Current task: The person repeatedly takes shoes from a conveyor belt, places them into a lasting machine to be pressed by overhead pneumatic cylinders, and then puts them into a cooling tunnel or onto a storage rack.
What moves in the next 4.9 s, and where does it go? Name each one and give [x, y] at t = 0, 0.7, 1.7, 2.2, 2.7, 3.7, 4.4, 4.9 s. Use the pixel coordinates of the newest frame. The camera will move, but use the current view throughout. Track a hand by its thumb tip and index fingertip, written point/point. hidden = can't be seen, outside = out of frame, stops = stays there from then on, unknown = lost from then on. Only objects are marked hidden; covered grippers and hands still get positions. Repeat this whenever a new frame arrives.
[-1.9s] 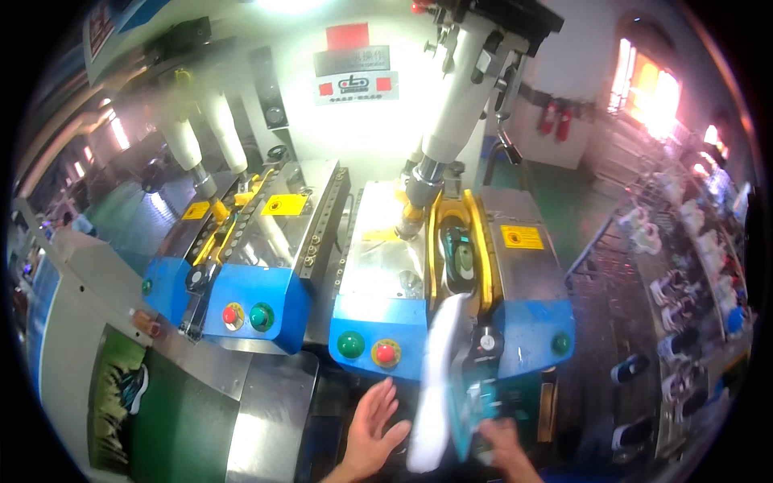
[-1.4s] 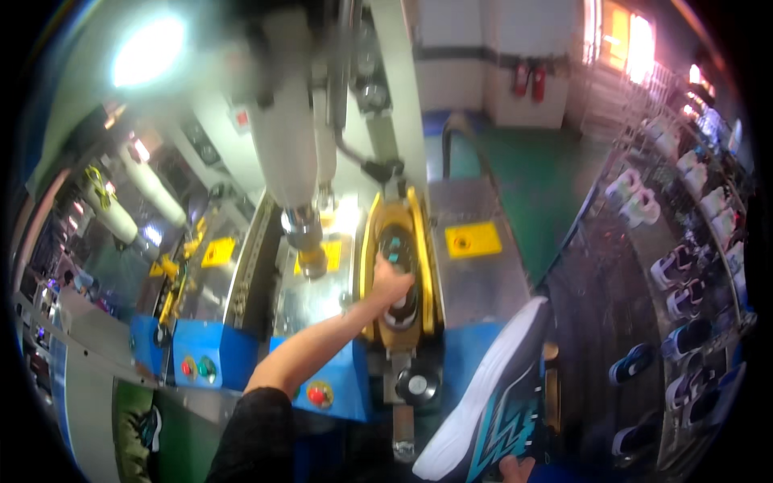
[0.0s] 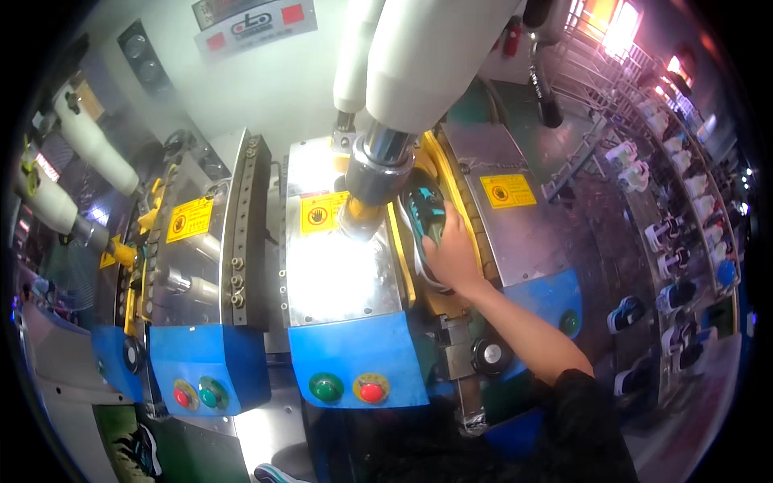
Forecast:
left hand: outside [237, 464]/[208, 456] unknown
right hand: [423, 243]/[444, 206] [459, 88]/[470, 69] [471, 63]/[473, 80] [520, 44]/[520, 54] [286, 369]/[274, 344] outside/[275, 480] unknown

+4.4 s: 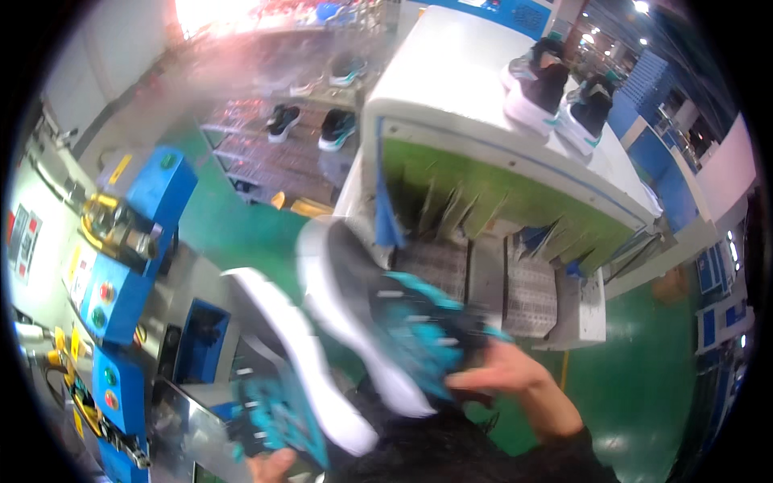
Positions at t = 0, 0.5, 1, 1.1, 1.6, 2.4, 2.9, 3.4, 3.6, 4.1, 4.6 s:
black and teal sneaker: [393, 324] [540, 294] [533, 278] [535, 277] hidden hidden hidden hidden hidden hidden hidden
black and teal sneaker: [290, 384] [457, 256] [430, 249] [430, 249] hidden hidden hidden hidden hidden hidden hidden
black and teal sneaker: [94, 382] [94, 382] [94, 382] [94, 382] [94, 382] [94, 382] [94, 382] [94, 382] [94, 382] [78, 379] outside
black and teal sneaker: outside outside outside outside outside outside outside [165, 426] [122, 405] [102, 375] [85, 381]
left hand: [282, 448]/[259, 415] [437, 271]/[418, 238] [350, 358]/[346, 346] [327, 374]/[323, 364] outside outside outside [159, 458]/[158, 443] [107, 430]/[108, 436] [72, 385]/[74, 385] outside
right hand: [450, 394]/[430, 335] [547, 291]/[567, 268] [559, 256]/[556, 241] [530, 269]/[529, 252] outside outside outside [169, 418]/[156, 413] [127, 401]/[125, 394] [100, 384]/[104, 371] [82, 382]/[81, 369]

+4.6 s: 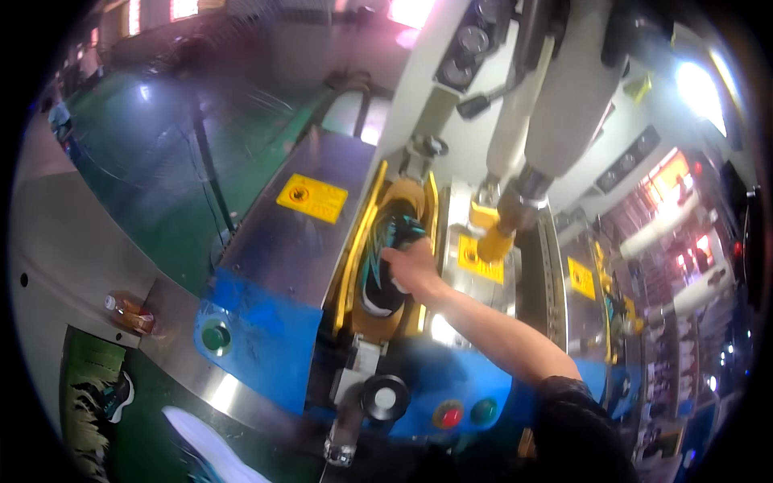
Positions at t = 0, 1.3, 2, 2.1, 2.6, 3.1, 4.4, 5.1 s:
black and teal sneaker: [211, 453] outside outside outside outside outside outside outside
left hand: outside/[216, 479] [521, 101]/[481, 83] [493, 85]/[477, 91] [494, 86]/[472, 97] [510, 90]/[472, 114] [399, 243]/[381, 205] outside outside
right hand: [388, 251]/[408, 247] [672, 25]/[642, 9] [647, 6]/[643, 38] [645, 5]/[642, 36] [661, 14]/[655, 34] [544, 401]/[570, 360] outside outside

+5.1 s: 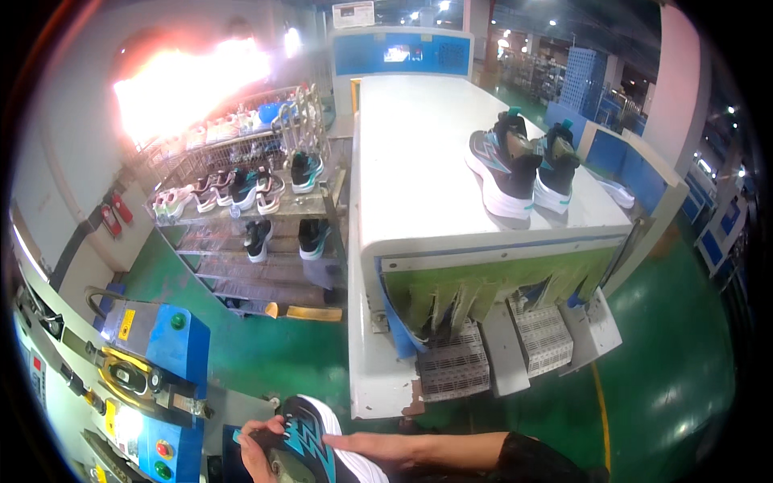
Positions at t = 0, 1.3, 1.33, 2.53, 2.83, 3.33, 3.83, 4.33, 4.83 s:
black and teal sneaker: [320, 444] [319, 418] [320, 417] hidden hidden hidden hidden hidden hidden
black and teal sneaker: [504, 169] [504, 189] [506, 203] hidden hidden hidden hidden hidden hidden
left hand: [238, 438]/[268, 432] [236, 442]/[242, 435] [238, 444]/[243, 435] [399, 479]/[398, 467] outside outside outside unknown
right hand: [325, 436]/[313, 451] [521, 211]/[529, 191] [532, 228]/[534, 214] outside outside unknown

